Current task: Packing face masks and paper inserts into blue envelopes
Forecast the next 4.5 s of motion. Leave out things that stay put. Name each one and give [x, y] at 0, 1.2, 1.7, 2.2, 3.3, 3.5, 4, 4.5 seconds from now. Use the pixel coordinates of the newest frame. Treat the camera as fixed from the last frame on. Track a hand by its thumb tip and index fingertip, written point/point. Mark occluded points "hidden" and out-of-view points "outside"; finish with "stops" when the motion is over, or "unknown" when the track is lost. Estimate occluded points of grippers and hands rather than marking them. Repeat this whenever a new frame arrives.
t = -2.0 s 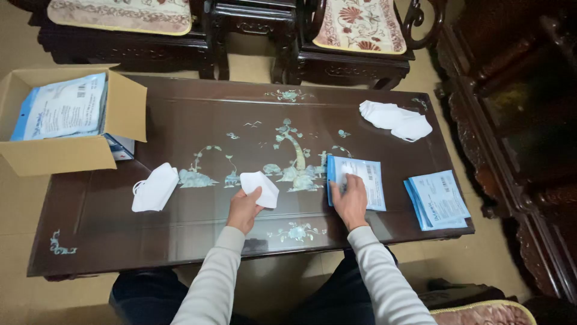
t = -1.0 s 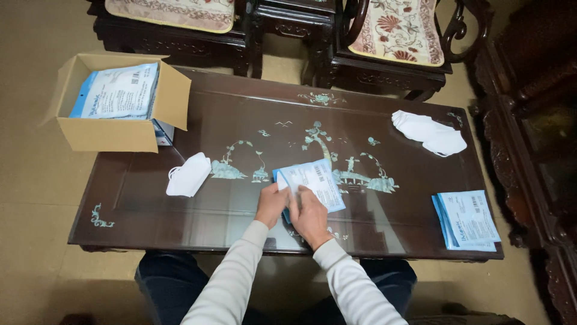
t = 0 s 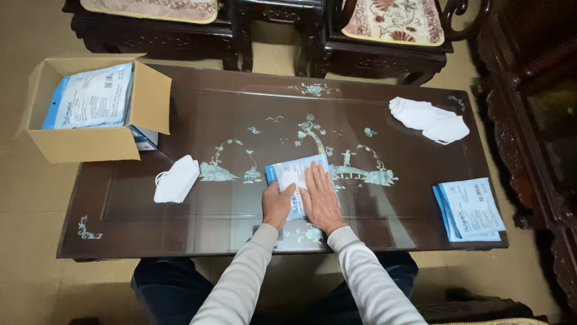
blue and white mask envelope: [300, 186] [333, 182] [368, 184] stops
white folded face mask: [176, 180] [176, 180] [178, 176] [181, 174] [285, 173] [281, 175] [282, 175] [277, 190]
left hand: [296, 186]/[290, 190] [258, 186]/[261, 183] [185, 179]/[175, 173] [180, 187]/[171, 185] [280, 180]/[280, 183] [279, 184]/[275, 186] [279, 189]/[279, 186] [257, 173]/[274, 173]
right hand: [301, 190]/[307, 168] [330, 186]/[336, 168] [366, 185]/[372, 171] [365, 185]/[372, 171] [287, 182]/[289, 186] [285, 184]/[288, 187] [287, 188]/[285, 187] [288, 184]/[292, 179]

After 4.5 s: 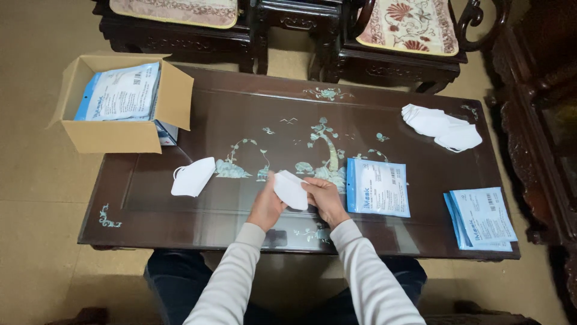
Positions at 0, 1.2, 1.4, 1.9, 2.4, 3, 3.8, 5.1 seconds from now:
blue and white mask envelope: [378, 187] [344, 184] [328, 186] [310, 191] [314, 188] [314, 187] [313, 191] [375, 189]
white folded face mask: [290, 189] [306, 191] [299, 189] [288, 191] hidden hidden hidden hidden
left hand: [273, 171]/[288, 172] [307, 185]/[305, 184] [297, 186]/[296, 185] [283, 166]/[297, 174] [315, 184]/[308, 182] [306, 184]/[307, 178] [283, 183]/[278, 179] [198, 186]/[179, 178]
right hand: [300, 184]/[304, 180] [335, 188]/[337, 186] [316, 191]/[318, 190] [314, 189]/[322, 170] [312, 191]/[322, 169] [312, 192]/[317, 169] [305, 193]/[313, 172] [363, 189]/[372, 174]

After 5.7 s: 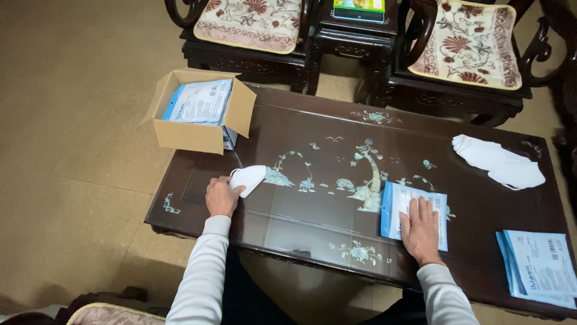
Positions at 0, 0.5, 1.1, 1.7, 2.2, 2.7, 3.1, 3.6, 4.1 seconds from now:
blue and white mask envelope: [414, 216] [413, 215] [414, 215] [414, 215] [414, 215] [413, 215] [390, 209] [351, 209] [352, 209]
white folded face mask: [248, 179] [253, 178] [333, 192] [335, 210] [331, 200] [332, 203] [347, 212] [331, 203] hidden
left hand: [244, 188]/[230, 182] [244, 184]/[243, 181] [331, 202]/[324, 202] [329, 207]/[330, 204] [330, 197]/[326, 197] [331, 199]/[329, 198] [348, 208]/[347, 207] [327, 195]/[335, 204] [354, 194]/[350, 196]
right hand: [402, 214]/[413, 200] [408, 209]/[428, 194] [340, 197]/[338, 202] [351, 202]/[343, 199] [349, 203]/[352, 198] [385, 213]/[399, 208] [380, 214]/[381, 213] [336, 213]/[341, 211] [352, 209]/[364, 190]

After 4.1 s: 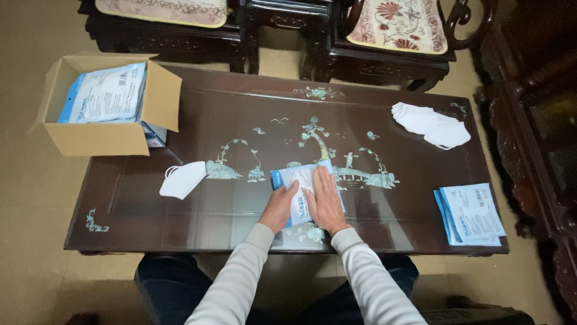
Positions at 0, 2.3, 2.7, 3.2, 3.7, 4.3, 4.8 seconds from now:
blue and white mask envelope: [305, 191] [366, 187] stops
white folded face mask: [183, 180] [183, 180] [181, 178] [228, 181] [288, 177] [290, 178] [284, 190]
left hand: [304, 176]/[302, 178] [323, 304]/[354, 303] [176, 188]/[151, 180] [217, 192]/[214, 189] [285, 188]/[282, 189] [282, 188]/[284, 188] [261, 176]/[278, 176]
right hand: [305, 191]/[315, 170] [359, 189]/[363, 174] [357, 185]/[363, 171] [346, 182]/[354, 166] [292, 183]/[292, 186] [292, 191]/[290, 191] [296, 187]/[300, 182]

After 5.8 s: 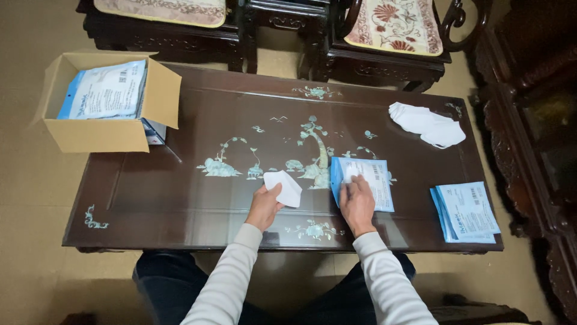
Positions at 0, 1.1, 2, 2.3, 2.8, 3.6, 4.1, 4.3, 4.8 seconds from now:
blue and white mask envelope: [362, 184] [306, 192] [308, 194] [306, 190] [308, 185] [93, 81] [120, 96] [107, 95] [105, 86]
left hand: [281, 183]/[279, 182] [293, 172]/[301, 181] [306, 186]/[302, 182] [299, 186]/[298, 183] [290, 190]/[282, 188] [89, 69]/[66, 40] [132, 122]/[131, 88] [113, 120]/[115, 89] [225, 166]/[216, 149]
right hand: [342, 186]/[346, 185] [311, 190]/[320, 169] [309, 194]/[313, 173] [308, 192]/[312, 170] [324, 187]/[335, 172] [331, 185]/[342, 173] [332, 191]/[344, 175] [324, 194]/[335, 182] [387, 158]/[394, 145]

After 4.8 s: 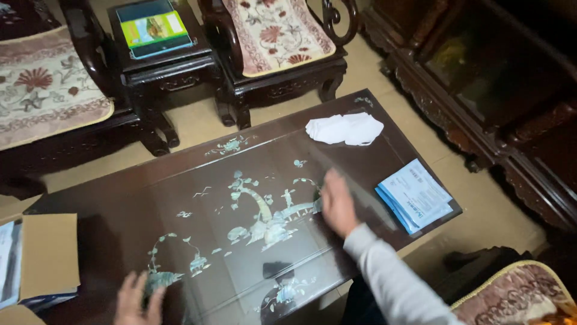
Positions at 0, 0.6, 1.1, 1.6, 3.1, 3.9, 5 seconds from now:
stack of white face masks: [326, 129] [311, 153] [287, 205] [170, 278] [96, 324] stops
white folded face mask: hidden hidden hidden hidden [243, 245] [241, 260] [245, 263]
blue and white mask envelope: [416, 194] [416, 194] [416, 194] [416, 194] [416, 194] [416, 194] [366, 202]
left hand: [160, 288]/[143, 274] [179, 289]/[164, 280] [204, 279]/[184, 265] [171, 289]/[155, 287] [245, 257]/[245, 255] [225, 261]/[235, 258] [242, 262]/[241, 260]
right hand: [325, 189]/[325, 174] [311, 148]/[311, 130] [282, 204]/[286, 195] [256, 256]/[258, 241] [250, 256]/[251, 257] [255, 252]/[258, 240] [357, 218]/[357, 215]

